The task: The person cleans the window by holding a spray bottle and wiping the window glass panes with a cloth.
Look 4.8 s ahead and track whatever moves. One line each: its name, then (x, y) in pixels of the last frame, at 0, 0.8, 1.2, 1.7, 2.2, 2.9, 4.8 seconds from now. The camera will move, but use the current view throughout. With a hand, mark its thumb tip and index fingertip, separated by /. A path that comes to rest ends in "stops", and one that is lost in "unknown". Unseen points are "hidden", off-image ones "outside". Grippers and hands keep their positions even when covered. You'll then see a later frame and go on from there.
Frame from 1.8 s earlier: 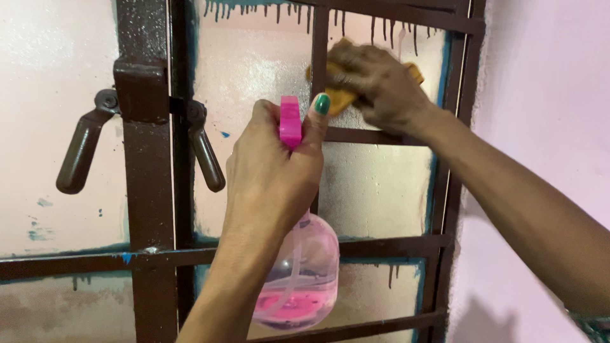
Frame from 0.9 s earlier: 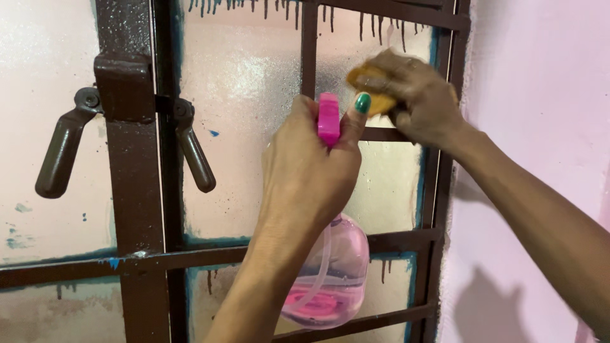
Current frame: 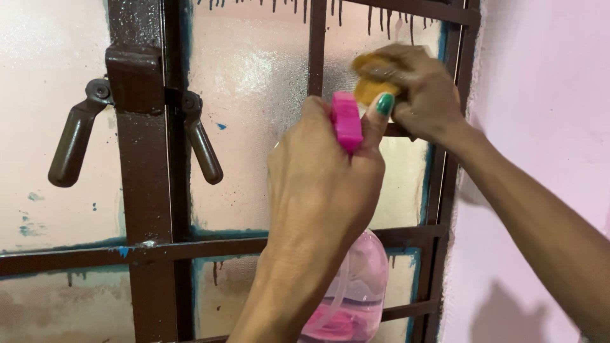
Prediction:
pink spray bottle: (355, 269) (336, 304) (337, 307) (318, 315) (301, 327) (263, 333) outside
yellow cloth: (377, 80) (374, 104) (386, 106) (350, 103) (383, 102) (346, 81) (250, 70)
left hand: (382, 107)/(344, 132) (357, 157)/(327, 180) (357, 161)/(328, 186) (337, 164)/(310, 188) (312, 175)/(293, 203) (275, 156)/(241, 181) (241, 156)/(207, 187)
right hand: (373, 104)/(367, 75) (387, 112)/(358, 92) (406, 121)/(375, 104) (369, 113)/(335, 89) (382, 112)/(376, 83) (360, 92)/(343, 67) (273, 78)/(248, 67)

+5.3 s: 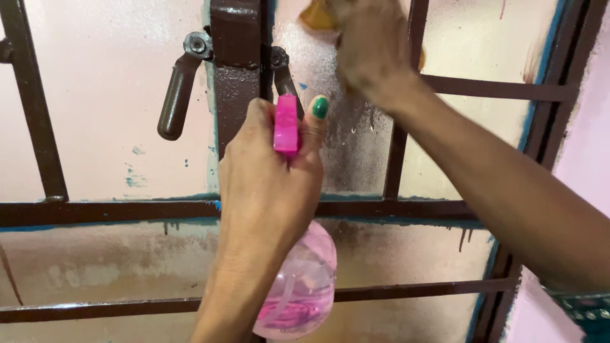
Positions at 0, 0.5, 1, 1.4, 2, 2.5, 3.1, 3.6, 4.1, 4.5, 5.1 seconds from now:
pink spray bottle: (303, 263) (303, 252) (301, 251) (289, 263) (290, 256) (305, 260) (293, 251) (320, 216) (340, 238) (337, 225) (320, 268)
yellow cloth: (322, 16) (325, 31) (321, 29) (293, 33) (324, 8) (314, 27) (282, 40) (294, 35) (329, 47) (399, 109) (320, 95)
left hand: (320, 103)/(288, 132) (313, 100)/(286, 123) (312, 93)/(284, 126) (301, 108)/(272, 143) (302, 106)/(276, 138) (324, 104)/(295, 140) (305, 90)/(278, 122) (343, 31)/(305, 68) (377, 60)/(337, 97) (357, 39)/(331, 74) (333, 117)/(306, 143)
right hand: (345, 44)/(317, 10) (358, 54)/(327, 12) (352, 40)/(341, 25) (321, 36)/(286, 20) (330, 41)/(317, 2) (342, 51)/(327, 6) (311, 26)/outside (301, 88)/(296, 38) (314, 86)/(326, 53) (305, 85)/(317, 75) (311, 122)/(313, 97)

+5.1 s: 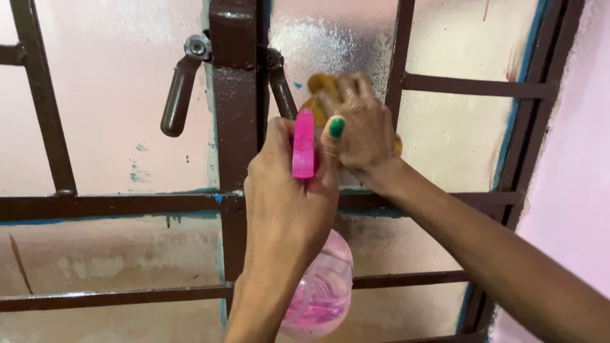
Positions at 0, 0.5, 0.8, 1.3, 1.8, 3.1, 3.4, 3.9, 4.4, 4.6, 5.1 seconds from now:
pink spray bottle: (326, 271) (339, 308) (341, 328) outside outside (378, 331) (384, 323) (407, 315) (418, 314) (428, 317) (463, 331)
yellow cloth: (320, 97) (331, 132) (331, 146) (329, 144) (329, 180) (325, 171) (390, 161) (408, 152) (399, 154) (402, 179) (439, 188)
left hand: (339, 123)/(310, 148) (353, 176)/(326, 194) (354, 198)/(326, 219) (356, 220)/(331, 230) (354, 237)/(334, 249) (371, 232)/(356, 246) (373, 234)/(357, 250) (405, 226)/(389, 240) (416, 221)/(398, 234) (429, 223)/(409, 232) (464, 236)/(441, 243)
right hand: (312, 124)/(313, 99) (329, 143)/(333, 128) (321, 163)/(319, 154) (340, 148)/(321, 137) (337, 171)/(316, 168) (334, 175)/(331, 177) (380, 160)/(390, 141) (400, 170)/(400, 153) (395, 155)/(386, 148) (398, 198)/(391, 192) (444, 206)/(426, 205)

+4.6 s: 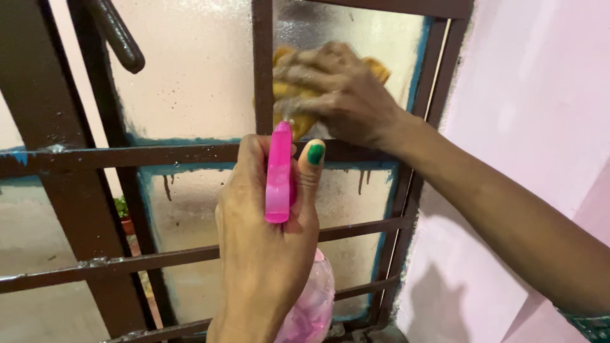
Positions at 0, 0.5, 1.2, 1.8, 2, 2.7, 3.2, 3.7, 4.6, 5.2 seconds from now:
pink spray bottle: (315, 292) (364, 299) (361, 304) (342, 297) (338, 299) (357, 303) (367, 301) (372, 297) (376, 299) (363, 291)
yellow cloth: (297, 93) (345, 104) (355, 101) (292, 103) (292, 88) (381, 101) (375, 71) (315, 77) (401, 76) (312, 89)
left hand: (318, 146)/(291, 164) (369, 162)/(339, 175) (369, 163)/(342, 176) (342, 156)/(318, 173) (338, 160)/(316, 177) (361, 162)/(333, 181) (374, 161)/(345, 179) (378, 154)/(349, 167) (388, 151)/(355, 167) (377, 125)/(347, 154)
right hand: (294, 122)/(283, 113) (351, 130)/(329, 128) (380, 112)/(355, 96) (282, 133)/(282, 125) (297, 102)/(280, 87) (390, 121)/(368, 118) (371, 85)/(359, 71) (318, 87)/(300, 78) (405, 89)/(396, 71) (298, 123)/(300, 111)

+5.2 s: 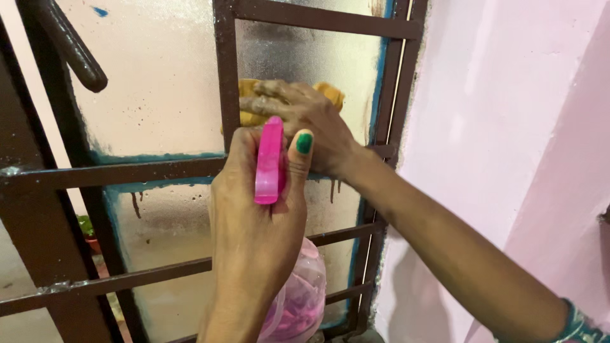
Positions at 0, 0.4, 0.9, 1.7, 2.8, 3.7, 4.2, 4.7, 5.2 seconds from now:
pink spray bottle: (301, 284) (299, 278) (303, 271) (302, 269) (296, 268) (312, 272) (297, 273) (264, 271) (271, 284)
yellow cloth: (267, 101) (282, 92) (324, 104) (296, 88) (349, 70) (321, 81) (294, 83) (264, 82) (285, 74)
left hand: (306, 132)/(287, 160) (307, 124)/(279, 151) (312, 121)/(287, 145) (311, 113)/(286, 142) (303, 113)/(278, 144) (321, 121)/(292, 143) (299, 111)/(277, 139) (262, 115)/(238, 152) (273, 144)/(245, 167)
right hand: (255, 134)/(257, 122) (258, 129)/(254, 112) (327, 122)/(294, 124) (249, 129)/(245, 113) (367, 89)/(342, 66) (341, 87)/(321, 71) (248, 122)/(244, 113) (268, 109)/(245, 114) (293, 93)/(263, 97)

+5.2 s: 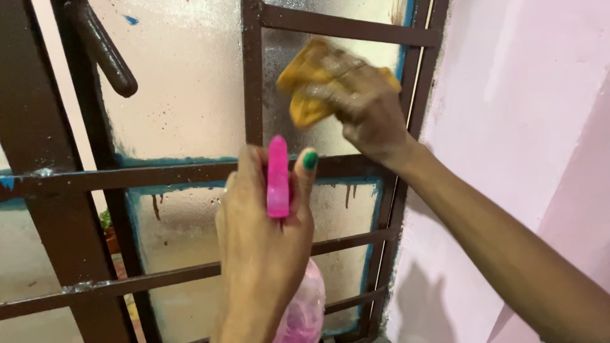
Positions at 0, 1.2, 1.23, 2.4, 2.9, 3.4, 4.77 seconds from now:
pink spray bottle: (305, 295) (321, 319) (321, 319) (349, 307) (334, 292) (314, 301) (322, 306)
yellow cloth: (315, 84) (295, 74) (293, 73) (330, 110) (287, 108) (303, 84) (294, 117)
left hand: (310, 156)/(279, 177) (321, 195)/(295, 203) (322, 195)/(296, 204) (357, 167)/(327, 180) (335, 157)/(306, 176) (307, 174)/(284, 194) (321, 164)/(297, 186)
right hand: (320, 103)/(292, 106) (296, 84)/(271, 76) (300, 92)/(272, 84) (346, 111)/(326, 106) (279, 135)/(263, 125) (306, 113)/(276, 111) (308, 136)/(286, 143)

